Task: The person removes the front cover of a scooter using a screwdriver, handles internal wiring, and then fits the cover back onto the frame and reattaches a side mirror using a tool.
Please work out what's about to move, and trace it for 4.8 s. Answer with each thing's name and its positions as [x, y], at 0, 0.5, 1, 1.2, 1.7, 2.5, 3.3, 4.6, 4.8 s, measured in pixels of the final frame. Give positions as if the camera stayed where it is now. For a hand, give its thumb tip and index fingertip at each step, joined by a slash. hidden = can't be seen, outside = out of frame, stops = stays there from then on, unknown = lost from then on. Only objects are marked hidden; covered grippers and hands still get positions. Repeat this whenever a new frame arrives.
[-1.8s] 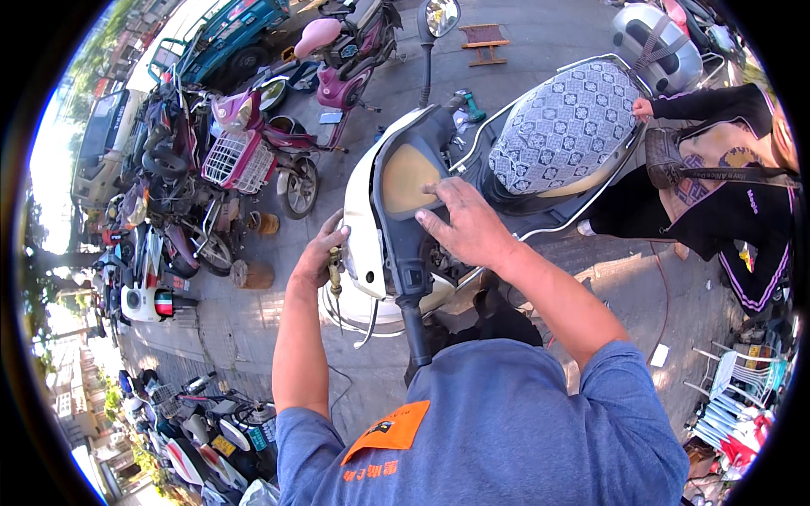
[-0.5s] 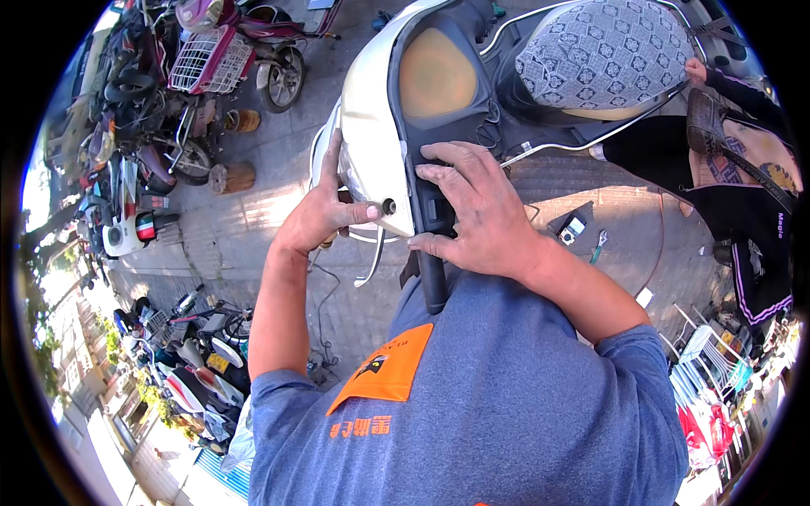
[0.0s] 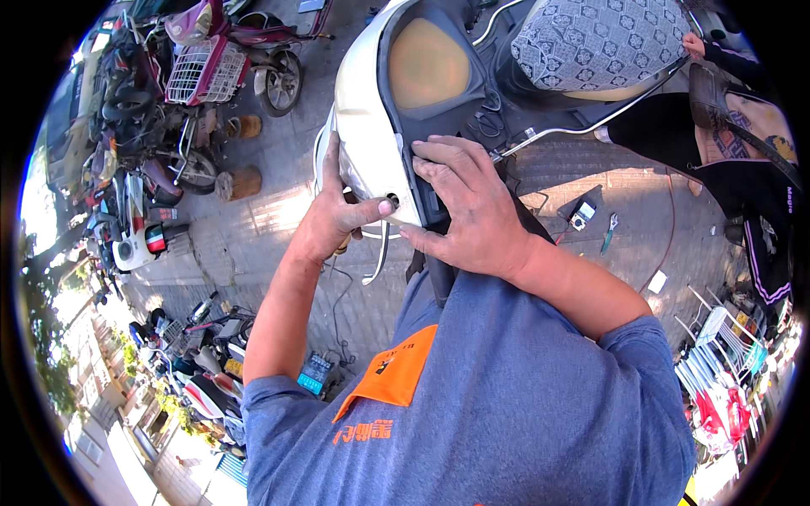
yellow-handled screwdriver: [342, 243] [361, 240] [384, 250] [393, 253] [411, 261] hidden [377, 216] [381, 197] [371, 200]
silver-white handlebar front cover: [361, 120] [361, 121] [356, 130] [361, 127] [280, 110] hidden hidden [366, 152] [353, 135]
folding wooden stool with red webbing: hidden hidden [562, 262] [562, 262] [522, 254] [504, 250] hidden hidden hidden
left hand: [390, 209]/[331, 140] [379, 198]/[338, 142] [332, 184]/[379, 160] [329, 181]/[371, 155] [327, 199]/[338, 176] [366, 229]/[362, 219] [326, 207]/[348, 154] [349, 195]/[351, 157] [344, 192]/[333, 148]
right hand: [418, 227]/[421, 165] [415, 224]/[421, 166] [407, 228]/[421, 169] [406, 229]/[423, 166] [515, 206]/[513, 195] [492, 263]/[489, 261] [459, 207]/[459, 200] [485, 125]/[482, 120] [479, 118]/[475, 113]

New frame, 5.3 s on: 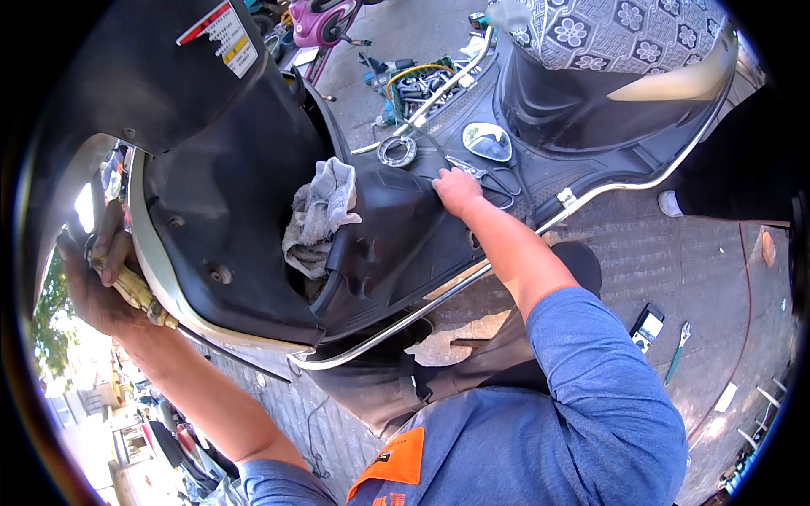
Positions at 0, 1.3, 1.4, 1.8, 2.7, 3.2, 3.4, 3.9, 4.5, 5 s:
yellow-handled screwdriver: [162, 316] [175, 295] [176, 295] [179, 293] [177, 291] [177, 289] [179, 287] [180, 293] [168, 278] [161, 284]
silver-white handlebar front cover: [70, 190] hidden hidden hidden hidden hidden hidden [48, 238] [72, 227] [58, 197]
left hand: [69, 244]/[75, 201] [78, 217]/[77, 181] [78, 217]/[76, 179] [78, 220]/[77, 182] [76, 223]/[75, 197] [76, 223]/[75, 191] [78, 221]/[77, 186] [52, 290]/[73, 187] [54, 249]/[57, 190] [47, 234]/[64, 168]
right hand: [443, 189]/[442, 189] [65, 152]/[75, 139] [62, 155]/[72, 140] [66, 145]/[76, 125] [77, 148]/[78, 138] [61, 150]/[60, 141] [64, 143]/[64, 133] [64, 151]/[56, 143] [64, 155]/[55, 148] [82, 127]/[80, 102]

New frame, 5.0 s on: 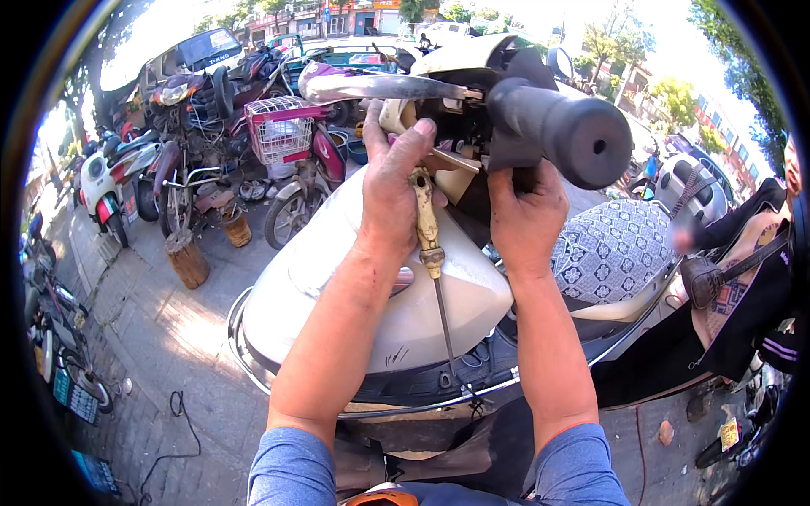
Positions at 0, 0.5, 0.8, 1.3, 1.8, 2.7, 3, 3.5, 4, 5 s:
yellow-handled screwdriver: [433, 259] [412, 269] [412, 271] [408, 269] [400, 271] [417, 263] [427, 262] [432, 260] [422, 264] [414, 267]
silver-white handlebar front cover: [424, 120] [426, 101] [428, 101] [400, 96] [401, 117] hidden hidden hidden hidden [401, 136]
small screw: hidden hidden hidden hidden hidden [489, 304] [481, 305] [514, 187] [496, 158] hidden
left hand: [427, 124]/[410, 103] [473, 179]/[413, 115] [478, 185]/[390, 113] [479, 171]/[393, 117] [471, 160]/[398, 118] [432, 147]/[407, 136] [439, 154]/[400, 139] [440, 155]/[415, 155] [445, 162]/[418, 156] [471, 158]/[408, 117]
right hand: [504, 166]/[515, 159] [509, 181]/[517, 168] [508, 182]/[521, 160] [505, 169]/[517, 165] [511, 160]/[517, 148] [493, 306]/[493, 300] [485, 306]/[484, 302] [518, 202]/[524, 192] [504, 165]/[506, 162] [506, 161]/[508, 157]

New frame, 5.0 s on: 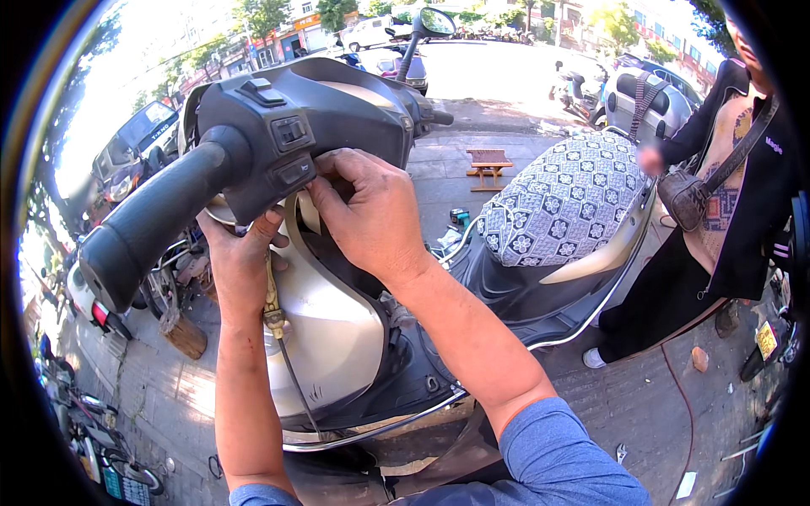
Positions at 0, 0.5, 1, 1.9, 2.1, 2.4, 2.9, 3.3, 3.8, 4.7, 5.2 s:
yellow-handled screwdriver: [275, 319] [277, 322] [275, 312] [437, 338] [498, 266] [518, 232] [472, 159] [464, 165] [461, 169] [494, 125] [491, 135]
silver-white handlebar front cover: [218, 209] [226, 201] [222, 191] [194, 184] [190, 190] [189, 192] hidden hidden hidden [231, 181] [235, 149]
left hand: [279, 199]/[232, 179] [285, 199]/[232, 186] [283, 197]/[234, 187] [271, 198]/[221, 187] [269, 199]/[221, 188] [269, 199]/[226, 189] [261, 197]/[225, 184] [263, 197]/[224, 185] [261, 195]/[223, 181] [297, 207]/[223, 181] [289, 208]/[234, 180]
right hand: [320, 180]/[321, 175] [324, 213]/[320, 193] [283, 351]/[265, 310] [424, 376]/[412, 341] [473, 286]/[470, 259] [554, 224]/[580, 161] [555, 163]/[582, 126] [547, 168]/[573, 131] [535, 169]/[566, 131] [570, 100]/[545, 79] [570, 105]/[540, 106]

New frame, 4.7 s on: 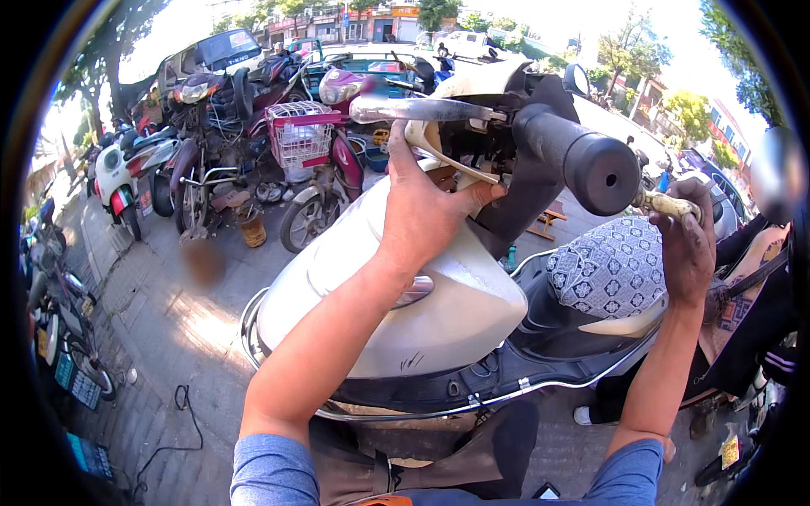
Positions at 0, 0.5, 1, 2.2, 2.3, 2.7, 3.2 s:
yellow-handled screwdriver: [645, 200] [638, 204] [630, 204] stops
silver-white handlebar front cover: [433, 133] [449, 109] [441, 106] [431, 117] [426, 119] stops
left hand: [500, 189]/[409, 128] [489, 186]/[425, 133] [483, 185]/[427, 125] [486, 176]/[411, 118] stops
right hand: [695, 208]/[683, 186] [692, 209]/[670, 199] [688, 211]/[673, 192] [694, 209]/[671, 189] [689, 210]/[669, 185] [691, 206]/[665, 194] [689, 209]/[671, 186]

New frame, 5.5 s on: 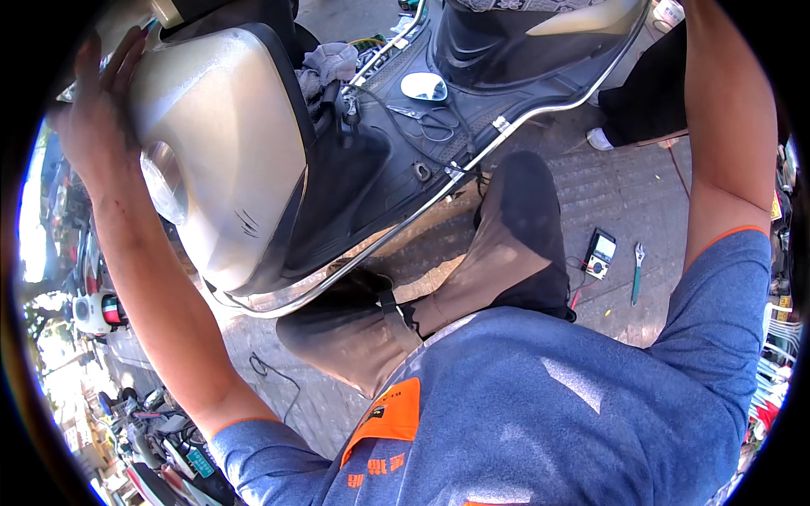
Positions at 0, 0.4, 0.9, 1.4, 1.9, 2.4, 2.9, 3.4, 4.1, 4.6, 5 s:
yellow-handled screwdriver: hidden hidden hidden [491, 87] [512, 147] [523, 158] [512, 166] [490, 161] [476, 174] [476, 177] [484, 166]
silver-white handlebar front cover: [162, 13] [137, 11] [119, 20] hidden hidden hidden hidden hidden hidden hidden hidden
black side mirror with stalk: [424, 87] [424, 87] [424, 87] [424, 87] [424, 87] [424, 87] [424, 87] [415, 77] [419, 92] [442, 84] [422, 55]
small black plastic piece: [421, 171] [421, 171] [421, 171] [429, 173] [451, 271] [476, 246] stops

